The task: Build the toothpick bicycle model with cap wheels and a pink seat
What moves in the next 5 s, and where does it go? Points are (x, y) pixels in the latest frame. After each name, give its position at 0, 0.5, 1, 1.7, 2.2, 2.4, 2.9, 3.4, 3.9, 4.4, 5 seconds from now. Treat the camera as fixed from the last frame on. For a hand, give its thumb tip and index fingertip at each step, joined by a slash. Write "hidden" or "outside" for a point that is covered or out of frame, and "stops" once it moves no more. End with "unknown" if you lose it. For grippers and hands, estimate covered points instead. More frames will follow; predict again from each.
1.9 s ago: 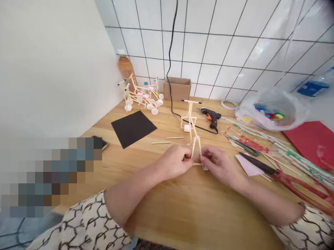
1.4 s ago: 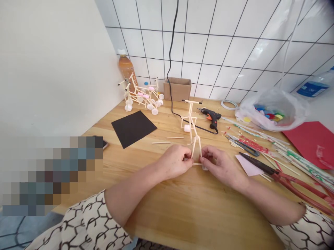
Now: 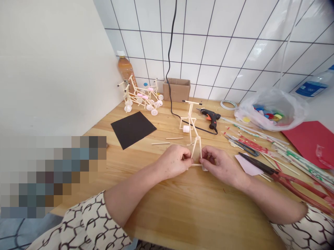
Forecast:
left hand: (192, 161)/(189, 168) (193, 161)/(189, 168) (193, 160)/(189, 168) (193, 160)/(189, 168) (193, 160)/(189, 169) (193, 160)/(190, 168) (194, 159)/(190, 166) (194, 157)/(189, 164) (183, 118)/(185, 119) (174, 126)/(175, 127) (177, 129)/(175, 129)
right hand: (203, 161)/(202, 162) (203, 161)/(202, 163) (203, 162)/(202, 163) (202, 162)/(201, 163) (208, 170)/(205, 163) (207, 167)/(204, 162) (203, 164)/(201, 158) (199, 157)/(200, 162) (200, 157)/(201, 163) stops

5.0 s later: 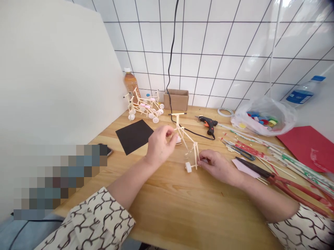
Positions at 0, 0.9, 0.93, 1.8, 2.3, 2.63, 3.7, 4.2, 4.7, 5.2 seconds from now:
left hand: (176, 135)/(174, 135) (195, 164)/(196, 167) (195, 164)/(196, 168) (193, 165)/(193, 169) (192, 166)/(193, 168) (194, 163)/(193, 168) (197, 164)/(194, 170) stops

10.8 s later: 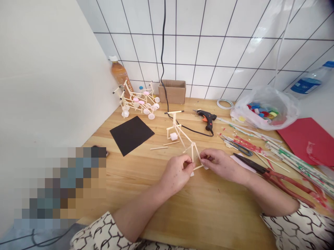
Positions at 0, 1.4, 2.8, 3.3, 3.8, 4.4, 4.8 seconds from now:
black and orange hot glue gun: (208, 117) (208, 116) (260, 134) (250, 151) (242, 148) (235, 145) (230, 137)
right hand: (202, 159)/(201, 165) (207, 122)/(210, 120) (245, 143)/(247, 142) (244, 166)/(238, 163) unknown

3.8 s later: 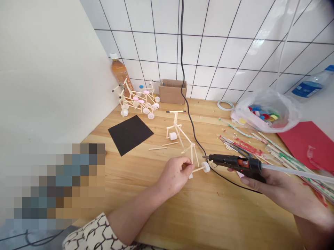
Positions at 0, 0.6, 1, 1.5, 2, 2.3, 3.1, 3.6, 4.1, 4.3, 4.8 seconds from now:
black and orange hot glue gun: (243, 151) (235, 147) (231, 139) (225, 140) stops

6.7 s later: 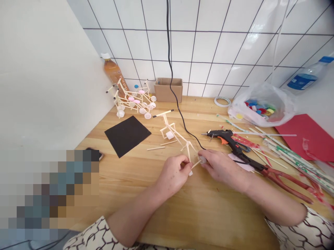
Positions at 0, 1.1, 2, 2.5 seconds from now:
black and orange hot glue gun: (224, 135) (224, 135) (224, 135) (228, 128)
right hand: (206, 164)/(200, 162) (209, 162)/(201, 156) (227, 143)/(234, 144) (227, 138)/(231, 139)

